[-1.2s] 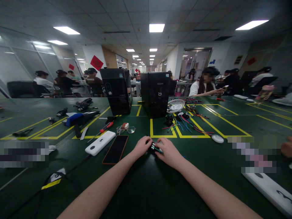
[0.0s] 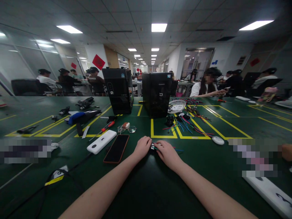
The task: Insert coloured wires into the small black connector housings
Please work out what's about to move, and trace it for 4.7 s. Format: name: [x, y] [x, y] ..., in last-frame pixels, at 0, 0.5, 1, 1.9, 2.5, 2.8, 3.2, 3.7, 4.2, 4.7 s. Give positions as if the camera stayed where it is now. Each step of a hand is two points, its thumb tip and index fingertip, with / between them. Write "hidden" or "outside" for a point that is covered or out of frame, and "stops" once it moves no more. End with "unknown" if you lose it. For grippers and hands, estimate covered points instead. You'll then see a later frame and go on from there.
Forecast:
left hand: [151, 139]/[151, 144] [150, 141]/[151, 145] [151, 141]/[152, 143] [155, 149]/[155, 142] [155, 148]/[153, 142] [152, 145]/[150, 140] [155, 150]/[153, 143] stops
right hand: [158, 151]/[153, 146] [157, 151]/[152, 146] [157, 150]/[153, 147] [158, 147]/[154, 145] [158, 146]/[155, 146] [155, 153]/[153, 151] [160, 146]/[157, 145] stops

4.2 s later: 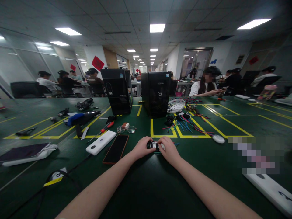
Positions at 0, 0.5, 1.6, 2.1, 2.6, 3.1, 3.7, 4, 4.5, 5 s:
right hand: [160, 145]/[158, 146] [159, 144]/[157, 143] [156, 142]/[155, 143] [156, 141]/[155, 141] [157, 141]/[155, 141] [157, 141]/[155, 141] [157, 140]/[155, 141] [156, 140]/[154, 141] [157, 150]/[155, 151] [160, 156]/[155, 154]

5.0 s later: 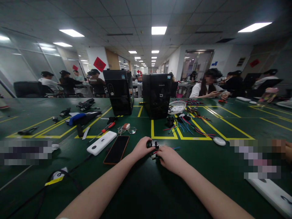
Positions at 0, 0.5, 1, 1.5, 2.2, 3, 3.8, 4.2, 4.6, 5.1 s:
black connector housing with coloured wires: [153, 144] [153, 144] [153, 145] [163, 148] [185, 146] [210, 144] [210, 143] [211, 143] [212, 144] [209, 143]
left hand: [154, 148]/[153, 142] [154, 148]/[153, 142] [155, 149]/[154, 143] [157, 153]/[158, 137] [157, 153]/[159, 148] stops
right hand: [161, 158]/[155, 156] [159, 157]/[156, 157] [160, 153]/[157, 153] [167, 150]/[169, 148] unknown

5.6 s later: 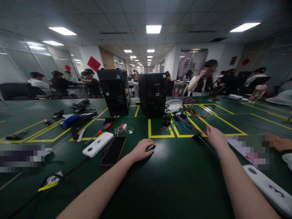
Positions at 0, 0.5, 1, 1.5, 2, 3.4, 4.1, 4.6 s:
black connector housing with coloured wires: [199, 139] [199, 138] [199, 138] [199, 138] [198, 138] [150, 146] stops
left hand: [154, 151]/[156, 146] [154, 151]/[156, 147] [154, 151]/[156, 146] [154, 151]/[156, 146] [154, 151]/[156, 146] [146, 139]/[149, 136] [147, 140]/[149, 134] [152, 151]/[153, 143]
right hand: [205, 129]/[205, 127] [206, 131]/[204, 129] [203, 135]/[201, 135] [204, 136]/[203, 137] [201, 138]/[202, 141] [153, 152]/[150, 144] [153, 152]/[149, 144] [155, 149]/[152, 145]

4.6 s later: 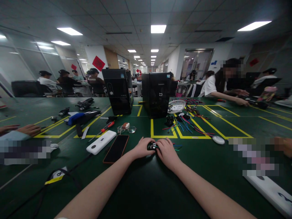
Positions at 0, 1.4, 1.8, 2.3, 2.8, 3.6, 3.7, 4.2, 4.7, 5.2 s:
right hand: [158, 149]/[155, 145] [158, 149]/[155, 147] [161, 146]/[159, 146] [162, 143]/[161, 143] [157, 149]/[155, 146] [160, 144]/[158, 145] stops

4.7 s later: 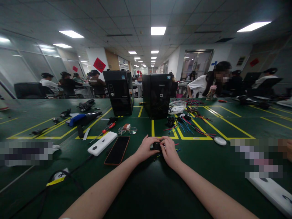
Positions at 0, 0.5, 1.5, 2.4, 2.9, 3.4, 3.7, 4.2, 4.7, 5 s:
black connector housing with coloured wires: [156, 147] [156, 147] [154, 144] [162, 146] [204, 143] [213, 145] [213, 145] [211, 144] [210, 144] [213, 144]
left hand: [158, 152]/[160, 143] [159, 152]/[160, 144] [155, 147]/[155, 140] [157, 152]/[160, 138] [156, 151]/[159, 138] [157, 151]/[160, 139] stops
right hand: [163, 145]/[160, 145] [162, 146]/[159, 146] [162, 156]/[160, 156] [164, 148]/[166, 145] [204, 144]/[209, 146] [217, 139]/[217, 140] [216, 141]/[214, 140] [213, 142]/[211, 140] [211, 143]/[209, 144] [216, 142]/[213, 143]

